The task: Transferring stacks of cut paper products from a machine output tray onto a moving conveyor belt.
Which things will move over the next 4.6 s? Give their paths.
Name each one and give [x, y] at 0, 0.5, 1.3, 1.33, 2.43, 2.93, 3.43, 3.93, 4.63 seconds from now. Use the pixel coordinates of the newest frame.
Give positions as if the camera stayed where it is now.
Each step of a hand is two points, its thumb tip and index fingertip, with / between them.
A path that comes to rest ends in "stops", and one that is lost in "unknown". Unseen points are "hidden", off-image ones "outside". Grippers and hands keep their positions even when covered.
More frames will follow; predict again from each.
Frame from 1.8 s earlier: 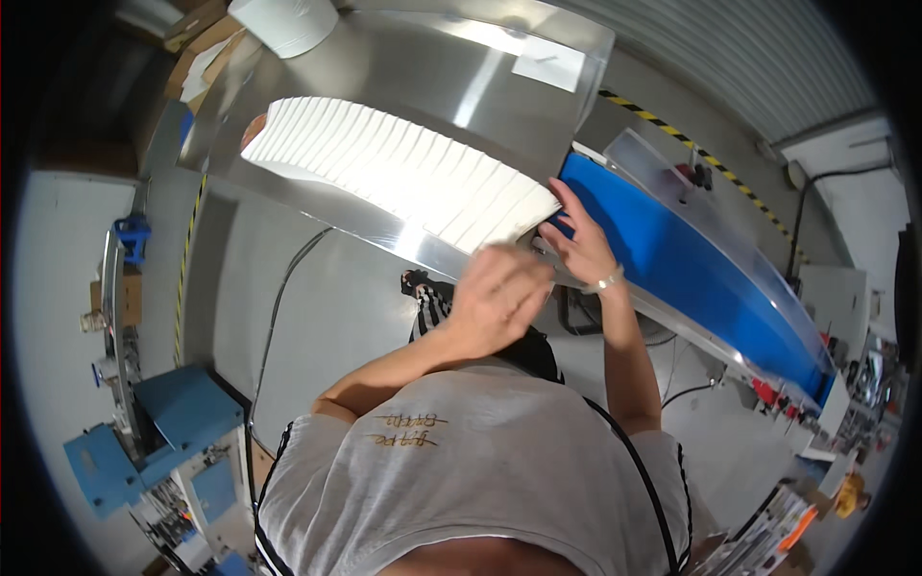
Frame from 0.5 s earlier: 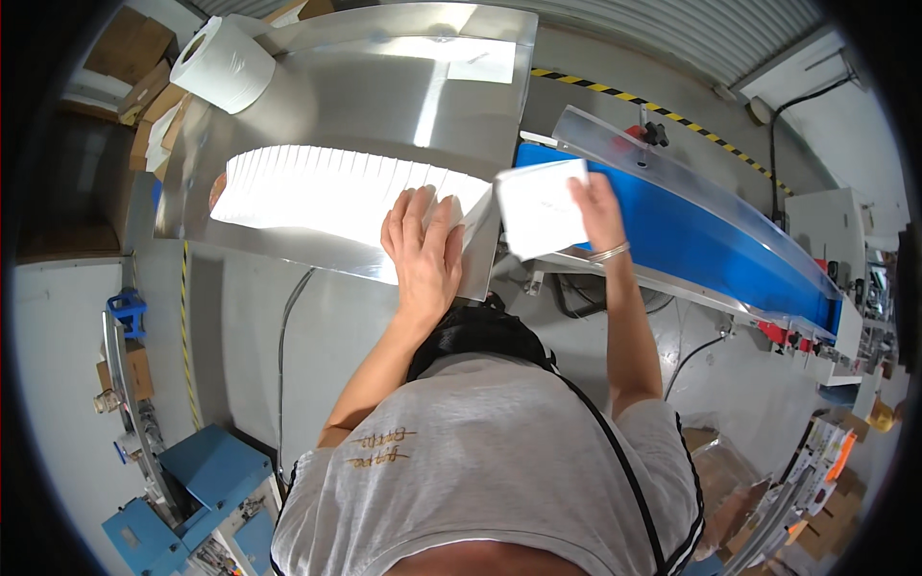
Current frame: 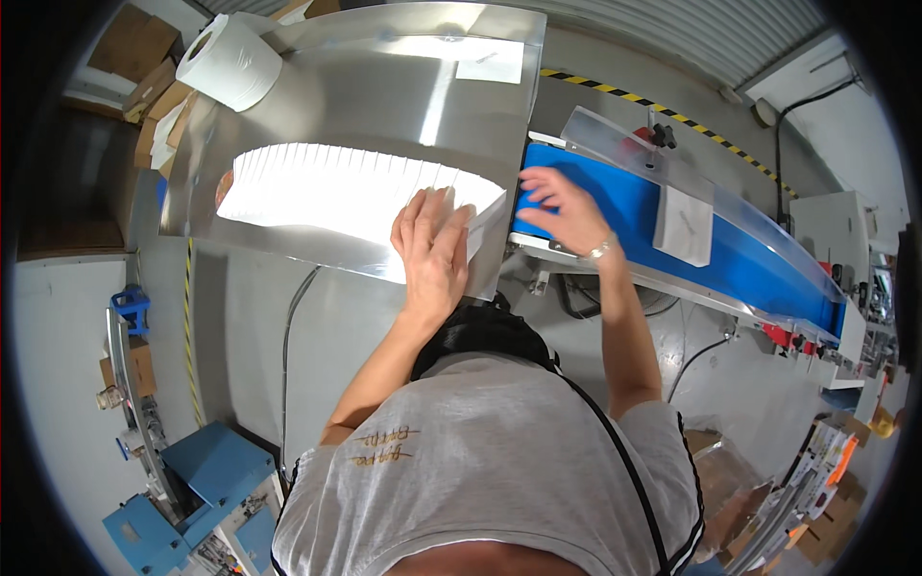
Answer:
white napkin stack: [490, 213] [490, 216] [705, 239] [705, 239] [705, 239] [705, 239] hidden hidden hidden
white napkin stack: hidden [474, 193] [494, 212] [496, 211] [798, 304] [798, 304] [798, 304] [798, 304] hidden
white napkin stack: hidden hidden hidden hidden [578, 195] [697, 235] stops
white napkin stack: hidden hidden hidden hidden [453, 199] [472, 204] [623, 206] [711, 249] [711, 249]
white napkin stack: hidden hidden hidden hidden hidden hidden [443, 196] [451, 201] [664, 225]
left hand: [458, 234]/[467, 212] [459, 240]/[468, 217] [454, 233]/[460, 209] [456, 232]/[456, 204] [426, 219]/[431, 196] [435, 224]/[442, 205] [409, 217]/[415, 194] [416, 218]/[418, 195] [404, 218]/[418, 201]
right hand: [527, 215]/[531, 176] [507, 224]/[500, 192] [501, 224]/[499, 183] [496, 224]/[495, 188] [599, 184]/[612, 186] [477, 217]/[466, 178] [625, 193]/[657, 187] [468, 214]/[464, 181] [468, 218]/[465, 171]

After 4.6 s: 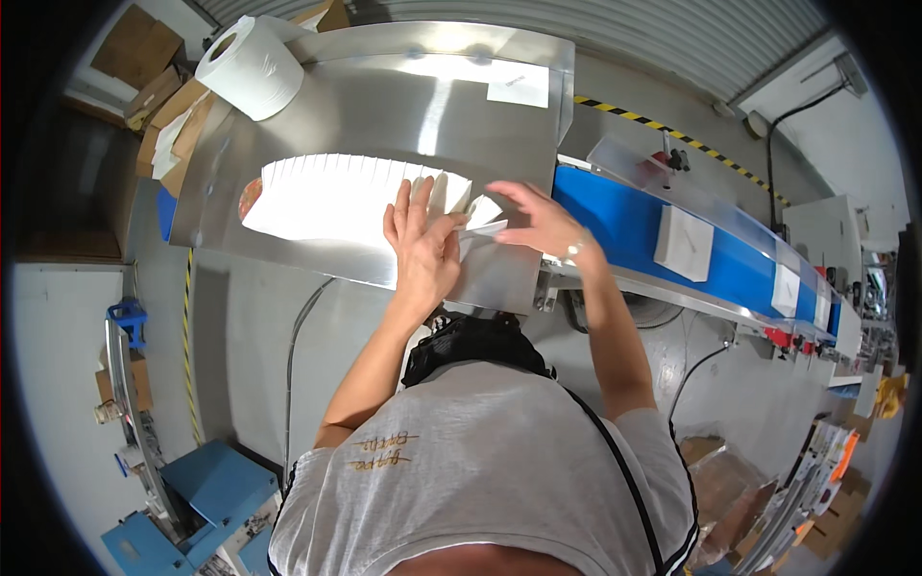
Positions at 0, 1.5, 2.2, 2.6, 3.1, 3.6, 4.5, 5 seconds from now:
white napkin stack: [486, 216] [799, 280] [799, 280] [799, 280] [799, 280] hidden hidden hidden
white napkin stack: hidden [624, 219] [766, 273] [766, 273] [766, 273] [766, 273] hidden hidden
white napkin stack: hidden [446, 204] [565, 205] [653, 222] stops
white napkin stack: hidden hidden [433, 202] [436, 197] [569, 205] [752, 258] stops
white napkin stack: hidden hidden hidden hidden [424, 198] [432, 196] [673, 236] [673, 236]
white napkin stack: hidden hidden hidden hidden hidden hidden [288, 149] [560, 205]
left hand: [448, 234]/[463, 219] [421, 219]/[425, 199] [406, 216]/[408, 193] [415, 224]/[421, 204] [394, 211]/[396, 190] [406, 219]/[409, 199] [391, 216]/[396, 196] [371, 204]/[374, 183]
right hand: [506, 236]/[503, 191] [633, 213]/[660, 205] [585, 204]/[595, 201] [489, 219]/[488, 179] [591, 202]/[601, 208] [444, 209]/[438, 171] [447, 204]/[443, 171] [599, 207]/[608, 213]

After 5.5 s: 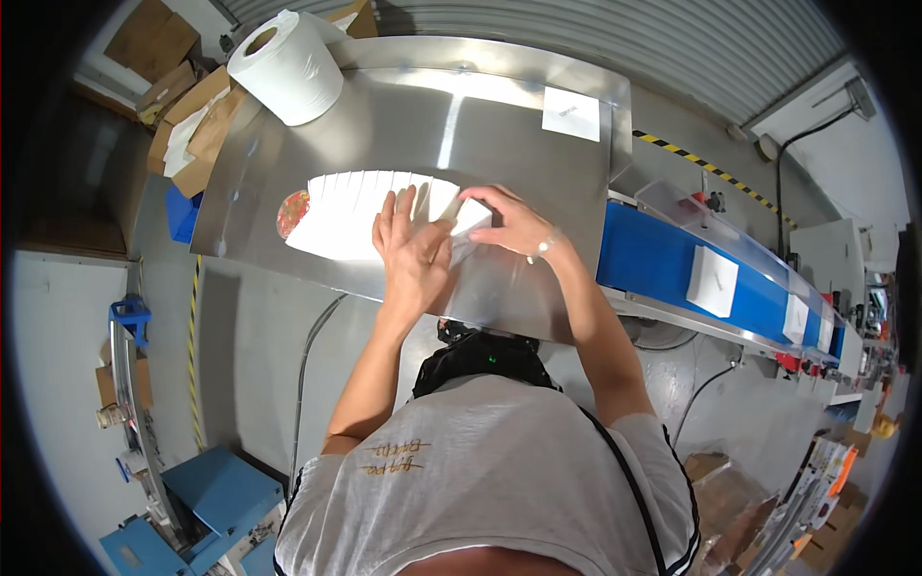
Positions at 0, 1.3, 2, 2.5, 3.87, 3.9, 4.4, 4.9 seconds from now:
white napkin stack: [470, 219] [774, 311] [774, 311] [774, 311] hidden hidden hidden hidden
white napkin stack: hidden [471, 230] [777, 289] stops
white napkin stack: hidden [433, 208] [426, 216] [529, 226] [760, 294] stops
white napkin stack: hidden hidden hidden [415, 214] [626, 241] [636, 243] stops
white napkin stack: hidden hidden hidden hidden [411, 206] [411, 206] [412, 224] [626, 234]
left hand: [444, 241]/[444, 220] [405, 223]/[398, 199] [404, 236]/[415, 216] [390, 224]/[388, 200] [381, 224]/[386, 203] [382, 225]/[388, 204] [375, 221]/[364, 206] [358, 225]/[358, 202]
right hand: [477, 235]/[473, 201] [494, 244]/[496, 224] [513, 227]/[519, 188] [559, 213]/[559, 210] [630, 223]/[650, 214] [600, 219]/[617, 200] [432, 234]/[433, 209] [640, 231]/[665, 229]

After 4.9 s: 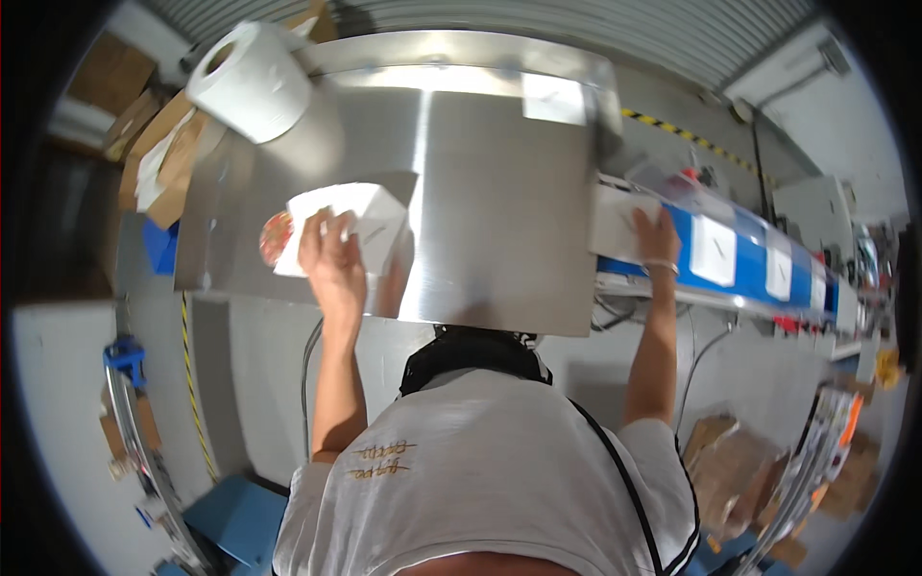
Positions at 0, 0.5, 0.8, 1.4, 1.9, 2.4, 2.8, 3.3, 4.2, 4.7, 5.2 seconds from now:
white napkin stack: [624, 220] [780, 294] [780, 294] [780, 294] [780, 294] [780, 294] [780, 294] hidden hidden hidden hidden
white napkin stack: [383, 226] [373, 226] [401, 243] [754, 268] [754, 268] [754, 268] [754, 268] [754, 268] hidden hidden hidden
white napkin stack: hidden hidden hidden [363, 220] [351, 223] [581, 222] [831, 303] stops
white napkin stack: hidden hidden hidden hidden hidden [347, 223] [347, 223] [370, 235] [725, 253] stops
white napkin stack: hidden hidden hidden hidden hidden hidden hidden [335, 203] [559, 269] [555, 271] [634, 259]
white napkin stack: hidden hidden hidden hidden hidden hidden hidden [313, 209] [542, 255] [539, 262] [567, 266]
left hand: [348, 241]/[345, 217] [357, 245]/[360, 222] [349, 234]/[333, 212] [338, 240]/[337, 220] [348, 239]/[340, 221] [323, 242]/[315, 222] [330, 246]/[328, 226] [329, 239]/[296, 219] [506, 289]/[519, 264] [499, 288]/[514, 272] [476, 277]/[471, 257]
right hand: [633, 213]/[657, 209] [418, 221]/[408, 185] [432, 230]/[436, 210] [574, 193]/[594, 169] [385, 223]/[373, 194] [601, 217]/[611, 214] [531, 201]/[540, 171] [394, 231]/[389, 206] [660, 240]/[676, 224] [551, 273]/[553, 242] [631, 241]/[634, 243]

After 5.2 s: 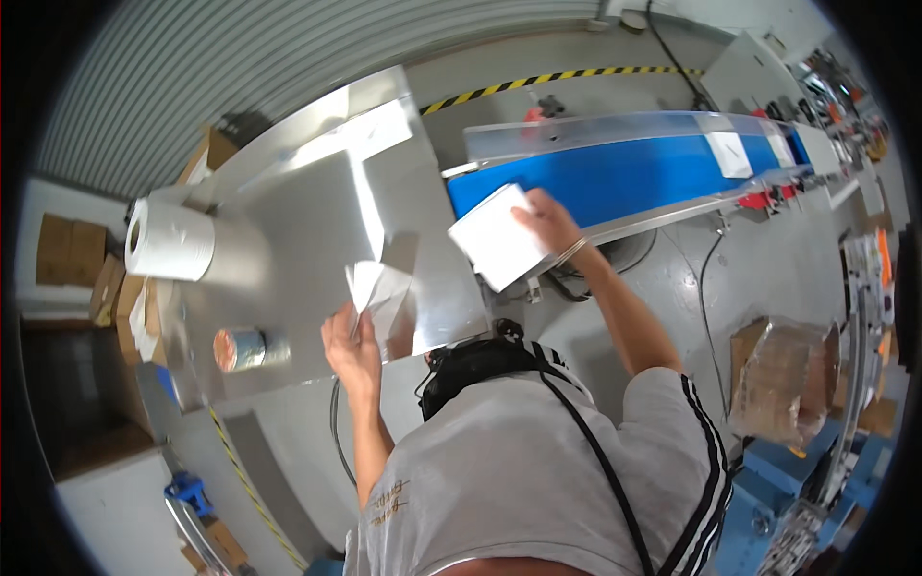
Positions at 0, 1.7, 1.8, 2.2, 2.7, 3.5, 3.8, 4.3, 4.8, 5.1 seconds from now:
white napkin stack: [500, 235] [800, 171] [800, 171] hidden hidden hidden hidden hidden hidden hidden
white napkin stack: [375, 288] [779, 203] [779, 203] [779, 203] hidden hidden hidden hidden hidden hidden
left hand: [366, 317]/[352, 303] [454, 271]/[454, 268] [456, 272]/[457, 269] [479, 279]/[481, 275] [476, 253]/[480, 246] [467, 421]/[468, 412] [487, 460]/[479, 457] outside outside outside
right hand: [516, 213]/[525, 213] [571, 337]/[572, 340] [562, 346]/[565, 351] [516, 374]/[517, 374] [472, 418]/[475, 415] [405, 510]/[403, 504] [401, 485]/[398, 480] [483, 558]/[479, 554] outside outside

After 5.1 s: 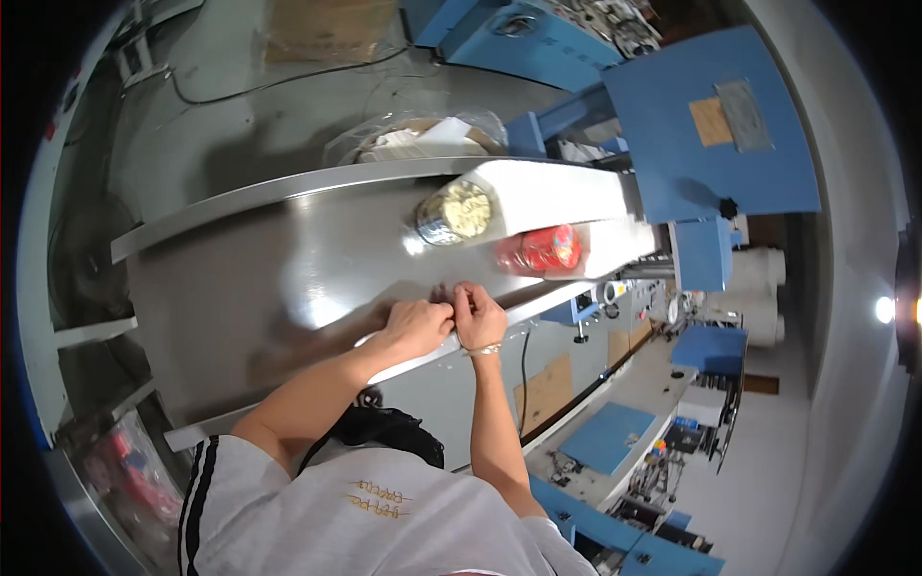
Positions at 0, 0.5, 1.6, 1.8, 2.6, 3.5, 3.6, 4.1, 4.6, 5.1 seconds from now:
loose white paper sheets: hidden hidden hidden hidden [403, 266] [388, 268] [390, 246] [370, 205] [381, 176] hidden
left hand: [448, 321]/[442, 324] [437, 300]/[432, 303] [372, 233]/[369, 224] [428, 336]/[430, 325] [398, 281]/[383, 241] [387, 274]/[375, 240] [395, 258]/[375, 223] [401, 211]/[388, 186] [373, 198]/[381, 181] [404, 281]/[432, 262]
right hand: [460, 289]/[463, 288] [467, 290]/[468, 293] [439, 291]/[441, 294] [426, 344]/[430, 338] [387, 402]/[383, 401] [370, 426]/[368, 427] [370, 429]/[368, 429] [368, 437]/[367, 438] [377, 436]/[374, 437] [377, 440]/[373, 441]

